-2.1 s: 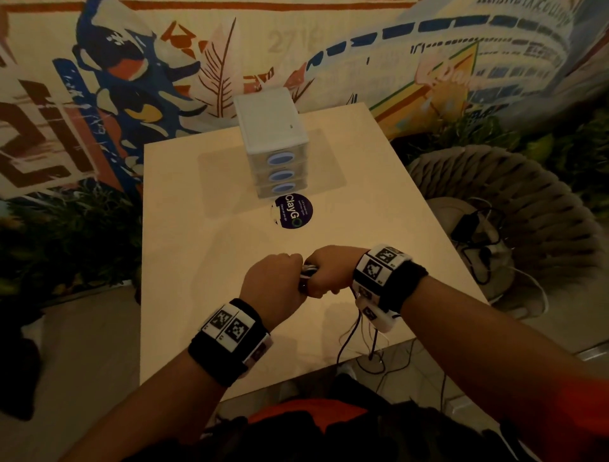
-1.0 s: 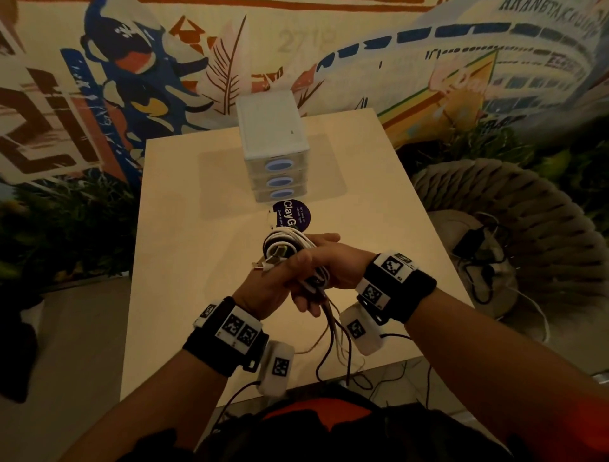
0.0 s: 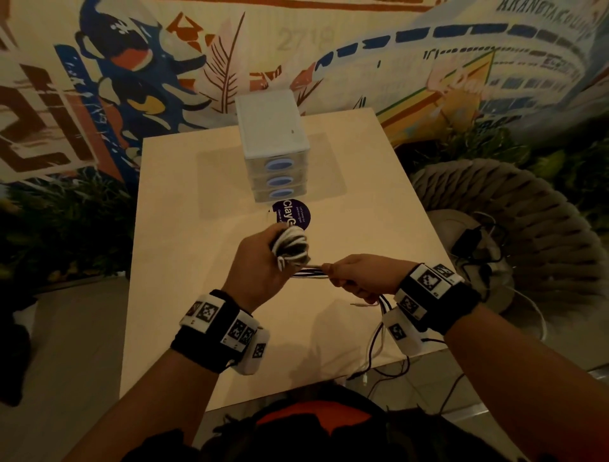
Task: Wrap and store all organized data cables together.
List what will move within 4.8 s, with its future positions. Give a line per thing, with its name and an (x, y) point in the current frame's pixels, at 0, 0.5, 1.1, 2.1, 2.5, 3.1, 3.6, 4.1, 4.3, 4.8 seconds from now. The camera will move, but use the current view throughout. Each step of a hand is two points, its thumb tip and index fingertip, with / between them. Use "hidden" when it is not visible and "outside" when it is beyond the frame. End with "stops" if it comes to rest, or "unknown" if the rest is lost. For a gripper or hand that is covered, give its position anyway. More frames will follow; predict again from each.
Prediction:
bundle of black and white data cables: (290, 248) (314, 285) (314, 285) (305, 271) (294, 260) (269, 244) (296, 258) (316, 278) (312, 279) (321, 295)
left hand: (305, 255)/(300, 245) (316, 283)/(320, 266) (311, 294)/(298, 283) (313, 291)/(303, 238) (326, 269)/(321, 241) (295, 247)/(296, 245) (310, 264)/(304, 272) (323, 284)/(319, 274) (316, 285)/(313, 287) (309, 302)/(309, 304)
right hand: (329, 272)/(345, 282) (328, 268)/(341, 279) (299, 307)/(313, 296) (312, 284)/(320, 287) (300, 279)/(301, 286) (301, 281)/(320, 293) (323, 261)/(323, 289) (317, 248)/(331, 285) (306, 241)/(331, 286) (296, 253)/(319, 310)

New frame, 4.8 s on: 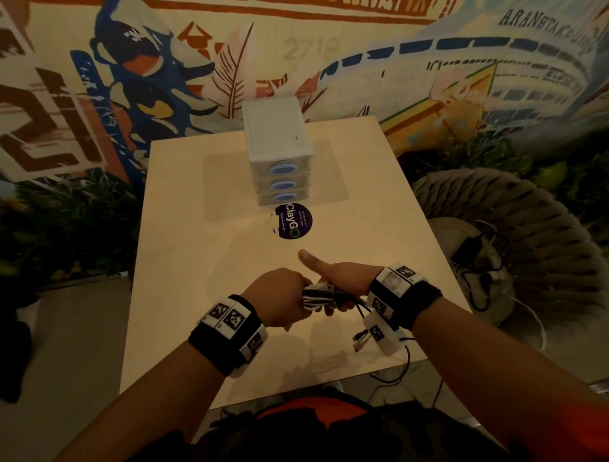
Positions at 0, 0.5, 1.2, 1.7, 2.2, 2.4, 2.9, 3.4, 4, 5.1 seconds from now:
bundle of black and white data cables: (321, 297) (308, 293) (310, 257) (283, 248) (275, 244) (295, 256) (305, 285) (308, 283) (302, 292) (282, 252)
left hand: (309, 303)/(309, 305) (304, 301)/(292, 302) (327, 299)/(321, 266) (305, 246)/(313, 239) (299, 253)/(297, 247) (307, 269)/(303, 247) (305, 288)/(301, 282) (306, 288)/(292, 286) (308, 304)/(292, 293) (308, 254)/(311, 244)
right hand: (297, 255)/(318, 311) (309, 315)/(318, 312) (320, 285)/(314, 283) (287, 292)/(292, 293) (311, 282)/(327, 297) (322, 273)/(326, 290) (306, 241)/(324, 292) (298, 303)/(310, 302) (303, 310)/(316, 311) (280, 294)/(282, 286)

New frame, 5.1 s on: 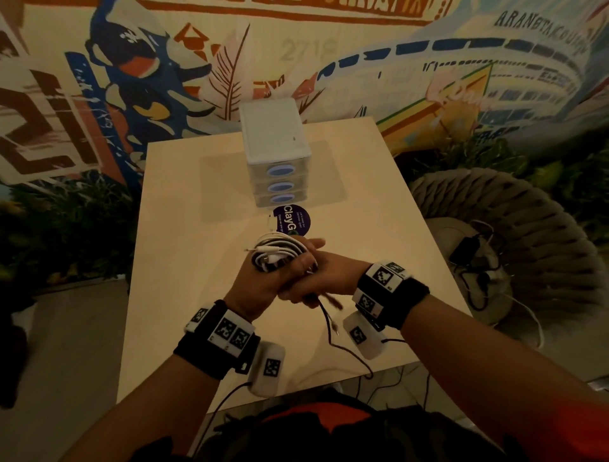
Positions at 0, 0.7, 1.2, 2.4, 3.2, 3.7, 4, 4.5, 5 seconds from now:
bundle of black and white data cables: (281, 254) (294, 265) (308, 283) (303, 263) (310, 251) (295, 254) (268, 236) (273, 239) (273, 243)
left hand: (307, 256)/(310, 246) (310, 277)/(307, 273) (312, 290)/(313, 265) (311, 284)/(282, 219) (326, 284)/(325, 255) (316, 252)/(319, 233) (288, 225)/(287, 218) (292, 231)/(288, 225) (290, 235)/(287, 230)
right hand: (279, 296)/(281, 288) (304, 283)/(302, 297) (316, 262)/(300, 273) (314, 281)/(310, 277) (311, 280)/(292, 266) (303, 283)/(279, 278) (295, 264)/(292, 269) (315, 282)/(302, 262) (305, 263)/(299, 255)

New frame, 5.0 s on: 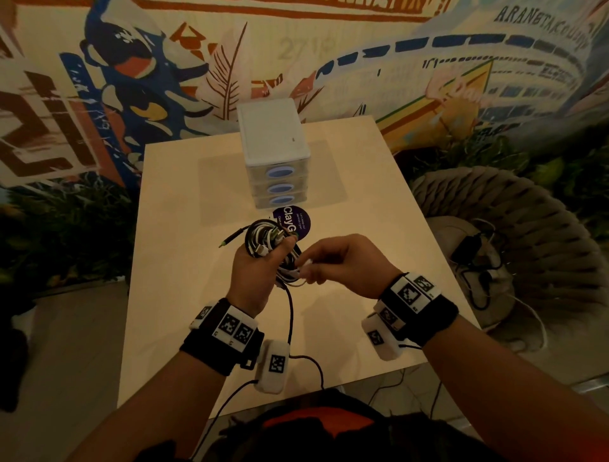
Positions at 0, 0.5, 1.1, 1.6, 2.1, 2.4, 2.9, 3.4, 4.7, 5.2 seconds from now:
bundle of black and white data cables: (273, 248) (276, 251) (281, 246) (278, 252) (306, 288) (312, 290) (308, 292) (313, 285) (291, 263) (290, 263)
left hand: (290, 239)/(287, 234) (289, 244)/(294, 239) (301, 239)/(298, 231) (302, 255)/(298, 247) (295, 284)/(300, 278) (303, 289)/(299, 285) (303, 290)/(300, 274) (304, 284)/(301, 278) (314, 262)/(320, 249) (307, 268)/(305, 260)
right hand: (306, 268)/(299, 260) (293, 255)/(307, 251) (291, 289)/(289, 256) (309, 282)/(322, 296) (299, 249)/(304, 298) (295, 302)/(306, 305) (302, 316)/(309, 312) (306, 312)/(309, 305) (291, 294)/(281, 283) (301, 302)/(302, 303)

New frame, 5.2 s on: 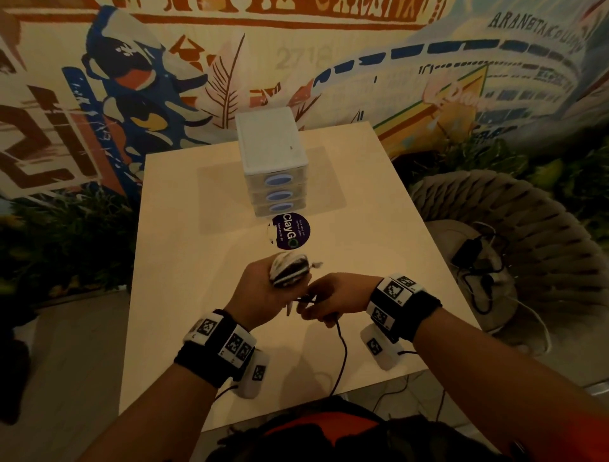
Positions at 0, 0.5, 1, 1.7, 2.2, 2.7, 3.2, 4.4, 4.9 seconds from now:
bundle of black and white data cables: (289, 271) (309, 295) (310, 294) (304, 288) (307, 294) (320, 245) (298, 255) (303, 276) (307, 287)
left hand: (306, 275)/(304, 268) (304, 300)/(301, 290) (304, 298)/(301, 293) (305, 294)/(306, 258) (307, 298)/(302, 287) (302, 275)/(273, 239) (317, 255)/(316, 227) (302, 287)/(308, 270) (302, 290)/(295, 283)
right hand: (301, 310)/(302, 310) (310, 259)/(308, 306) (298, 324)/(306, 315) (303, 299)/(311, 297) (306, 310)/(312, 305) (321, 267)/(319, 265) (292, 284)/(281, 277) (319, 246)/(319, 287) (291, 283)/(314, 297)

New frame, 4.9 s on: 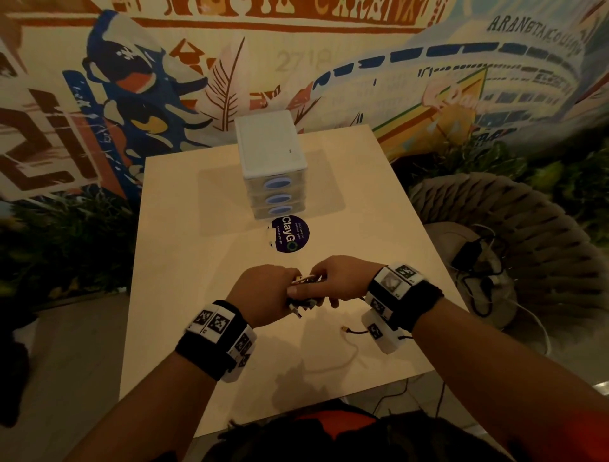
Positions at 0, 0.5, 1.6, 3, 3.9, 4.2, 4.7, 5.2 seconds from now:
bundle of black and white data cables: (305, 291) (311, 296) (318, 296) (317, 298) (313, 289) (319, 258) (301, 252) (277, 253)
left hand: (301, 294)/(293, 287) (318, 306)/(309, 300) (316, 307)/(331, 275) (302, 313)/(306, 292) (316, 311)/(315, 257) (327, 292)/(319, 252) (325, 262)/(330, 250) (296, 263)/(292, 264)
right hand: (289, 287)/(313, 301) (294, 255)/(318, 302) (317, 241)/(310, 301) (305, 277)/(305, 287) (313, 304)/(321, 306) (314, 278)/(314, 279) (298, 298)/(294, 290) (318, 280)/(325, 299)

